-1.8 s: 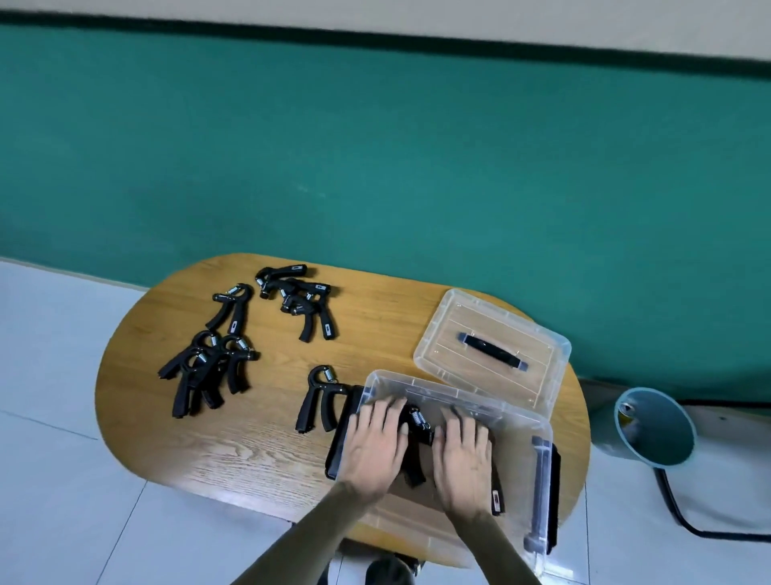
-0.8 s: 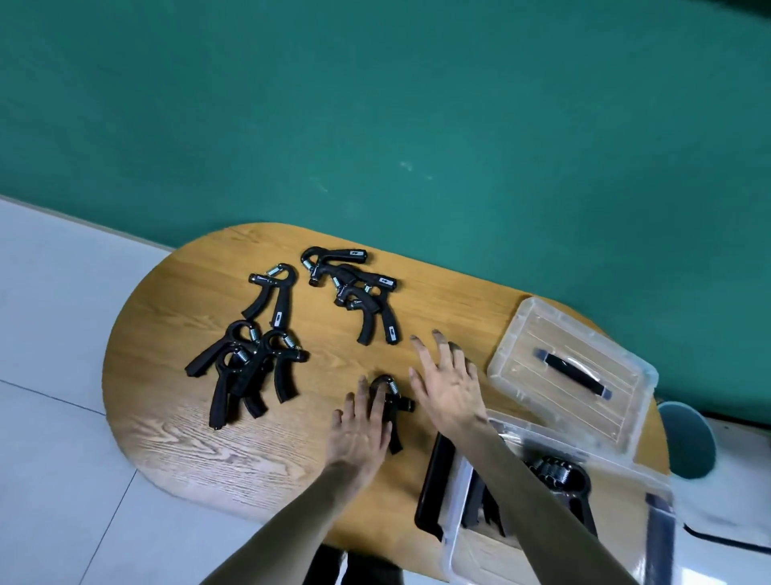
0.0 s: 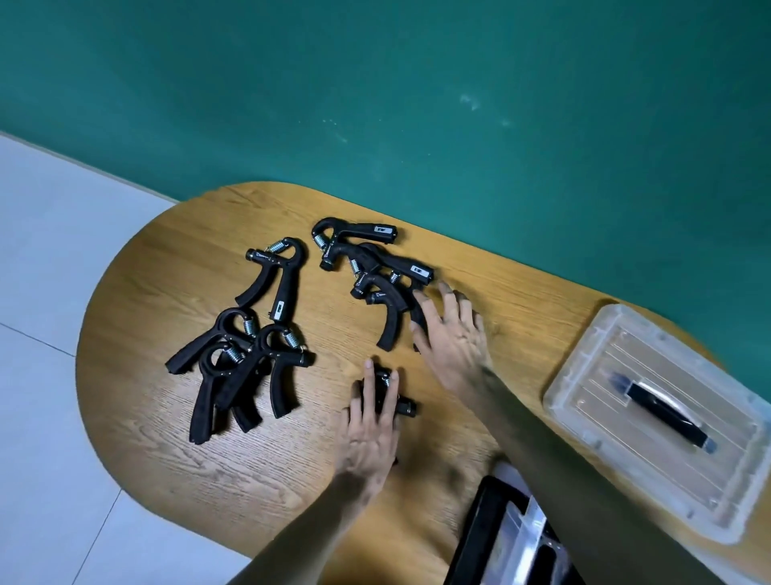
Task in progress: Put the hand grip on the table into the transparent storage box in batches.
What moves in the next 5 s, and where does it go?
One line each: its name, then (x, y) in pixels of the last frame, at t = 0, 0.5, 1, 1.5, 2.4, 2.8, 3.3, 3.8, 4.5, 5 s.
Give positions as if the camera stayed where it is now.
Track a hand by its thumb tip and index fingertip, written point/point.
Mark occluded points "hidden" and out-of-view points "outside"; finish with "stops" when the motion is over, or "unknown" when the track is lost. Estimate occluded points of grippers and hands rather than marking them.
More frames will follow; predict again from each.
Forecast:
black hand grip: (382, 403) (351, 373) (350, 378) (337, 375) (463, 452) (605, 583) outside (559, 553) (553, 545) (561, 555)
black hand grip: (347, 238) (347, 238) (346, 241) (379, 257) (637, 491) outside outside outside (629, 576) outside
left hand: (396, 422)/(387, 369) (365, 378)/(349, 342) (354, 411)/(345, 347) (345, 403)/(330, 340) (474, 508)/(471, 428) outside/(644, 580) outside outside/(586, 529) outside/(593, 529) outside/(592, 540)
right hand: (415, 320)/(423, 288) (363, 278)/(361, 240) (355, 264)/(334, 229) (380, 290)/(370, 240) outside/(689, 526) outside outside outside outside/(673, 583) outside

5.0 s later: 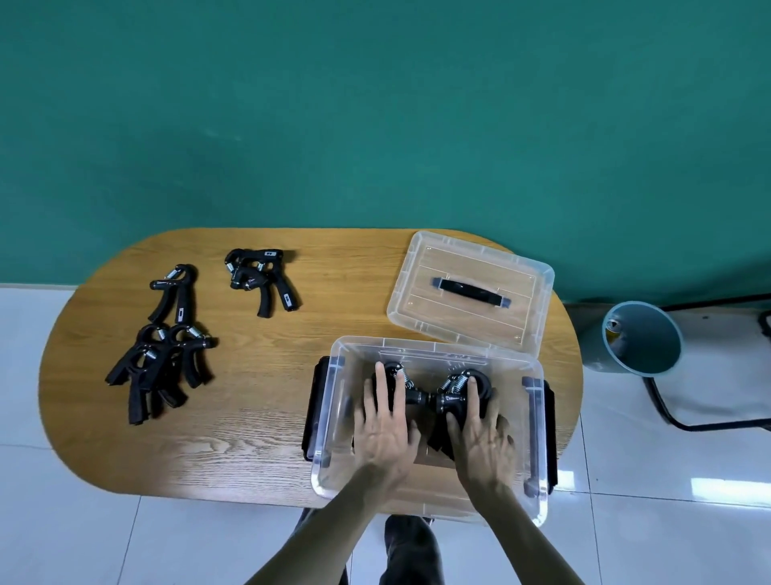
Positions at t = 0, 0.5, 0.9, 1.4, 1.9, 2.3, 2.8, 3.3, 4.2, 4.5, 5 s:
black hand grip: (254, 259) (254, 259) (254, 259) (254, 259) (252, 262) (259, 268) (252, 272) (257, 297) (445, 362) (475, 393) (473, 401)
black hand grip: (182, 352) (182, 352) (182, 352) (182, 352) (185, 348) (189, 348) (175, 349) (181, 327) (353, 380) (391, 401) (395, 397)
left hand: (410, 423)/(394, 370) (363, 388)/(347, 347) (247, 342)/(241, 317) (180, 352)/(157, 326) (199, 354)/(171, 327) (196, 350)/(175, 318) (183, 353)/(157, 320) (194, 330)/(162, 291) (366, 388)/(343, 336) (404, 411)/(391, 358) (406, 400)/(395, 356)
right hand: (449, 416)/(476, 383) (399, 373)/(407, 349) (260, 311)/(280, 284) (226, 305)/(243, 289) (238, 278)/(230, 251) (239, 275)/(224, 256) (236, 280)/(221, 256) (222, 309)/(220, 276) (424, 402)/(427, 356) (457, 426)/(460, 384) (460, 417)/(463, 382)

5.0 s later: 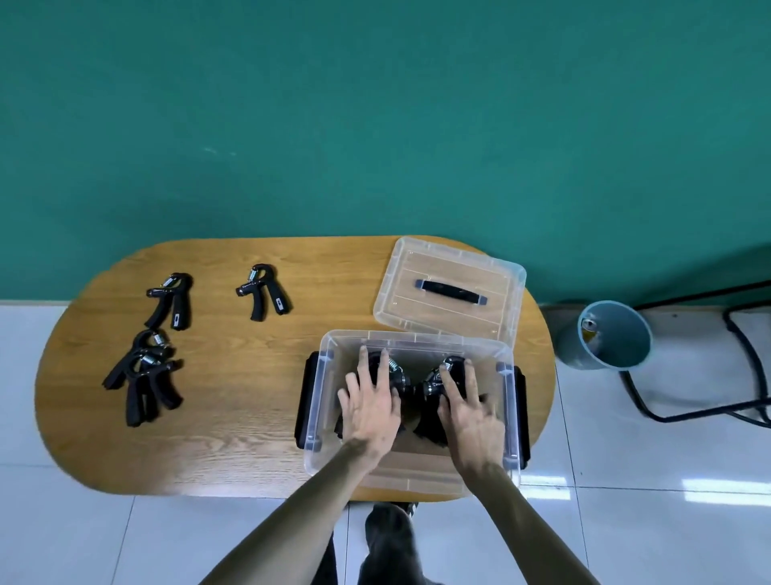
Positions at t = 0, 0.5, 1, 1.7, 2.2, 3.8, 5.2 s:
black hand grip: (381, 386) (377, 384) (377, 384) (345, 388) (345, 388) hidden hidden
black hand grip: (263, 289) (263, 289) (263, 289) (263, 289) (263, 289) (256, 298) (441, 363)
black hand grip: (147, 382) (147, 382) (147, 382) (147, 382) (147, 382) (145, 374) (353, 374)
left hand: (390, 388)/(379, 348) (385, 390)/(376, 354) (391, 392)/(373, 355) (324, 367)/(303, 329) (183, 380)/(169, 355) (160, 383)/(129, 348) (372, 402)/(353, 346)
right hand: (440, 401)/(442, 370) (444, 402)/(444, 371) (431, 397)/(441, 367) (346, 363)/(353, 331) (221, 351)/(228, 328) (245, 310)/(229, 284) (417, 402)/(421, 354)

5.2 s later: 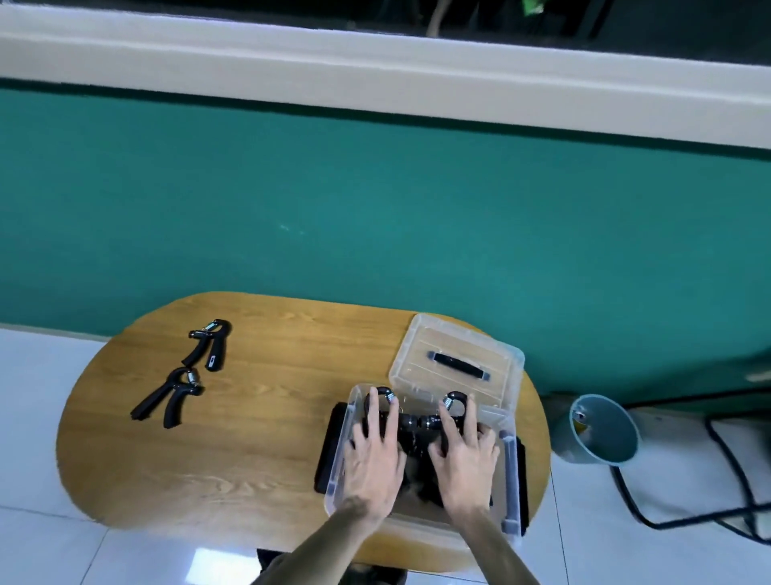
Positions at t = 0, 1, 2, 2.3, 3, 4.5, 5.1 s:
black hand grip: (454, 423) (460, 452) (465, 451) stops
black hand grip: (382, 421) (394, 439) stops
black hand grip: (173, 392) (173, 392) (173, 392) (173, 392) (173, 392) (178, 396) (163, 408)
black hand grip: (211, 341) (211, 341) (211, 341) (211, 341) (211, 341) (210, 335) (223, 358)
left hand: (397, 447)/(388, 394) (398, 456)/(400, 410) (403, 453)/(389, 414) (376, 429)/(361, 389) (209, 402)/(199, 378) (184, 400)/(172, 374) (172, 415)/(157, 384)
right hand: (434, 453)/(441, 410) (455, 460)/(455, 430) (428, 446)/(438, 427) (401, 420)/(407, 405) (247, 381)/(263, 375) (199, 359)/(195, 330) (217, 377)/(210, 350)

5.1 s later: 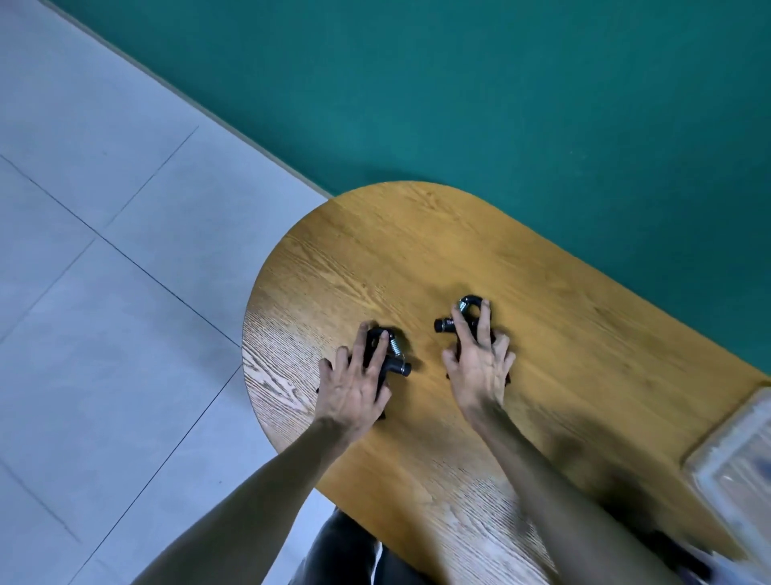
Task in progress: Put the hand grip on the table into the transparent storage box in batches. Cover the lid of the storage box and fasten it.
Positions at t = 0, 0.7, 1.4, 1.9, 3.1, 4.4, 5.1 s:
black hand grip: (376, 361) (518, 444) outside outside outside stops
black hand grip: (470, 327) (657, 488) outside outside outside stops
left hand: (388, 380)/(380, 328) (549, 500)/(580, 429) outside outside outside outside outside
right hand: (453, 350)/(457, 306) (612, 546)/(645, 475) outside outside outside outside outside

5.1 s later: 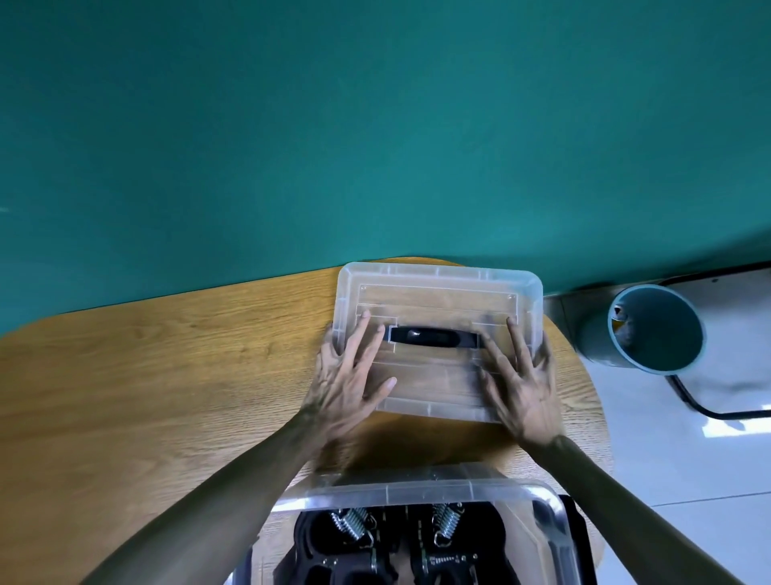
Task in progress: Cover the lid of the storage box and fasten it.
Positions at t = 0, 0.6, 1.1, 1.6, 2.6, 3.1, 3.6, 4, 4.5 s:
clear box lid with black handle: (434, 338) (428, 315) (390, 349) outside outside outside outside outside outside
left hand: (395, 378)/(381, 327) (387, 357)/(364, 301) (333, 416)/(298, 329) outside/(287, 555) outside outside/(294, 553) outside/(300, 547) outside/(229, 578) outside
right hand: (486, 372)/(490, 330) (510, 340)/(499, 297) (502, 380)/(487, 329) outside/(493, 543) outside outside/(529, 534) outside/(523, 526) outside/(588, 539) outside/(580, 555)

